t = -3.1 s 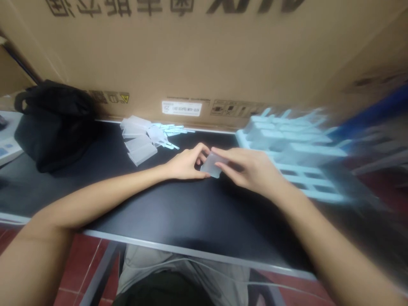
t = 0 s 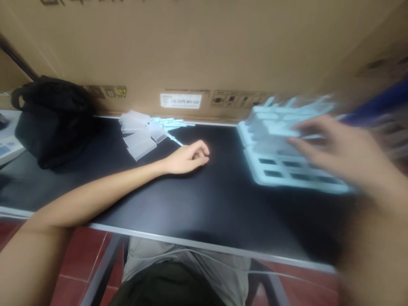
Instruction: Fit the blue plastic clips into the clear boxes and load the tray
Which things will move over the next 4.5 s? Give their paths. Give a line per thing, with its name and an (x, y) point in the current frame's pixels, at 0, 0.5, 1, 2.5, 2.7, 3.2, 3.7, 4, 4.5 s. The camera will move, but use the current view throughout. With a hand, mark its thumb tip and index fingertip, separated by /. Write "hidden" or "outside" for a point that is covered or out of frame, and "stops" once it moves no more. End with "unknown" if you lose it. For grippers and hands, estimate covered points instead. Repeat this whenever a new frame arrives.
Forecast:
clear plastic box: (282, 140) hidden hidden hidden hidden (310, 145) stops
clear plastic box: (157, 133) (157, 133) (157, 133) (165, 133) (178, 142) (206, 163) (204, 168) (199, 168) (199, 168)
blue plastic stick: (175, 140) (175, 140) (175, 140) (175, 140) (192, 149) (208, 145) (222, 158) hidden hidden
left hand: (208, 160)/(206, 156) (207, 162)/(206, 157) (206, 164)/(208, 159) (167, 143)/(170, 137) (175, 151)/(184, 143) (203, 173)/(209, 156) (204, 179)/(209, 160) (200, 179)/(206, 163) (198, 179)/(204, 164)

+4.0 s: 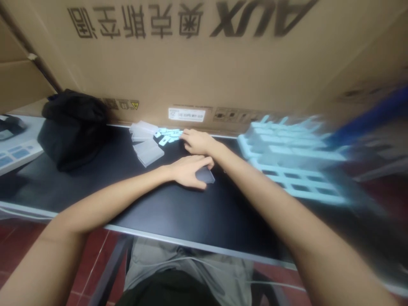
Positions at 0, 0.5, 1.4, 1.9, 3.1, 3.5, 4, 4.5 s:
clear plastic box: (205, 175) (204, 175) (203, 173) (202, 159) (197, 153) (195, 150) (197, 150) (199, 152)
blue plastic clip lid: hidden (189, 140) (203, 141) (218, 150) (209, 157) (209, 149) (206, 151) (207, 151)
left hand: (204, 186)/(210, 171) (203, 186)/(209, 172) (203, 184)/(208, 169) (207, 168)/(202, 154) (198, 162)/(201, 146) (198, 157)/(199, 140) (199, 159)/(201, 143) (200, 159)/(203, 144)
right hand: (187, 144)/(182, 142) (189, 144)/(189, 143) (204, 142)/(201, 141) (217, 150)/(217, 141) (208, 157)/(218, 154) (211, 148)/(220, 147) (204, 151)/(212, 157) (205, 152)/(210, 160)

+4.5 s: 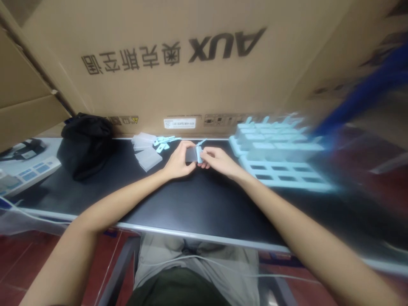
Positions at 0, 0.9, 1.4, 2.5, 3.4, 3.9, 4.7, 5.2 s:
clear plastic box: (192, 155) (194, 157) (195, 159) (192, 160) (190, 159) (197, 159) stops
blue plastic clip lid: (199, 154) (200, 157) (202, 159) (194, 160) (191, 157) (200, 153) stops
blue plastic stick: hidden hidden hidden (216, 157) (214, 152) (216, 140) (206, 147) (206, 147)
left hand: (194, 162)/(195, 148) (195, 164)/(201, 151) (196, 165)/(203, 155) (200, 167)/(197, 156) (198, 160)/(197, 156) (198, 165)/(200, 148) (198, 163)/(200, 154) (195, 160)/(200, 152)
right hand: (197, 155)/(202, 161) (202, 155)/(206, 159) (206, 152)/(206, 157) (218, 162)/(217, 157) (216, 157)/(215, 155) (207, 143)/(212, 142) (197, 159)/(203, 154) (195, 159)/(203, 153)

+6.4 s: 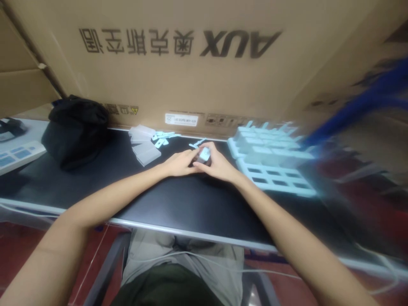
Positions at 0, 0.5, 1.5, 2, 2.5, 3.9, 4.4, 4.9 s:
clear plastic box: (202, 161) (203, 159) (203, 163) (285, 170) (299, 170) hidden (302, 164) (302, 164)
blue plastic clip lid: (205, 156) (205, 154) (212, 162) (300, 161) hidden hidden (303, 155) (302, 155)
left hand: (202, 170)/(204, 148) (204, 174)/(199, 163) (202, 175)/(209, 159) (205, 171)/(208, 162) (203, 170)/(205, 167) stops
right hand: (196, 163)/(200, 150) (196, 158)/(200, 152) (200, 167)/(203, 161) (285, 168)/(290, 162) (299, 170)/(314, 169) unknown

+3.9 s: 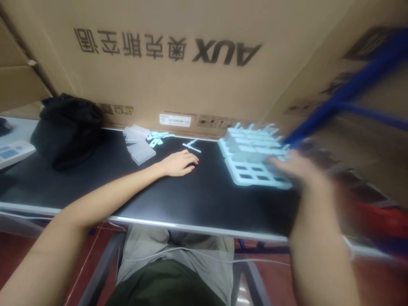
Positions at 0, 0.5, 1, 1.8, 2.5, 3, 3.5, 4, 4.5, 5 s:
blue plastic clip lid: hidden (282, 152) (282, 152) hidden hidden hidden (290, 158) stops
clear plastic box: (142, 153) (142, 153) (142, 153) (142, 153) (142, 153) (142, 153) (148, 152) (161, 163) (175, 154) (189, 155)
blue plastic clip lid: hidden hidden hidden hidden hidden hidden hidden (165, 142) (192, 153) (204, 148)
left hand: (193, 167)/(196, 165) (193, 167)/(197, 166) (193, 167)/(197, 166) (193, 167)/(198, 166) (193, 167)/(197, 166) (193, 167)/(196, 166) (153, 152)/(150, 150) (166, 175)/(166, 168) (177, 163)/(179, 149) (194, 162)/(191, 145)

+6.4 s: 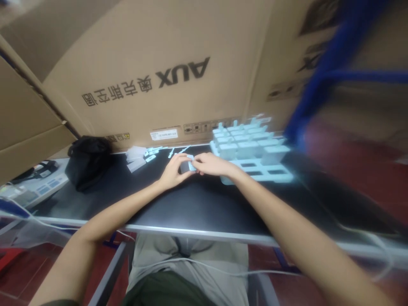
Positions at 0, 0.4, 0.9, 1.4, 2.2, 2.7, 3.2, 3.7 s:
clear plastic box: (186, 167) (188, 164) (186, 164) (183, 165) (187, 174) (188, 175) (173, 171) (170, 169)
blue plastic clip lid: (192, 166) (194, 162) (191, 162) (182, 161) (190, 173) (190, 174) (174, 169) (171, 167)
blue plastic stick: (176, 158) (176, 158) (176, 158) (176, 158) (176, 158) (176, 158) (176, 158) (183, 165)
left hand: (193, 173)/(191, 160) (197, 170)/(194, 158) (195, 170)/(190, 157) (191, 170)/(188, 156) (191, 179)/(194, 171) (192, 179)/(196, 173) (177, 174)/(176, 168) (173, 171)/(175, 166)
right hand: (193, 163)/(197, 171) (197, 162)/(202, 169) (192, 159)/(192, 155) (183, 158)/(189, 167) (194, 169)/(193, 164) (196, 173)/(190, 164) (190, 170)/(190, 162) (194, 169)/(196, 170)

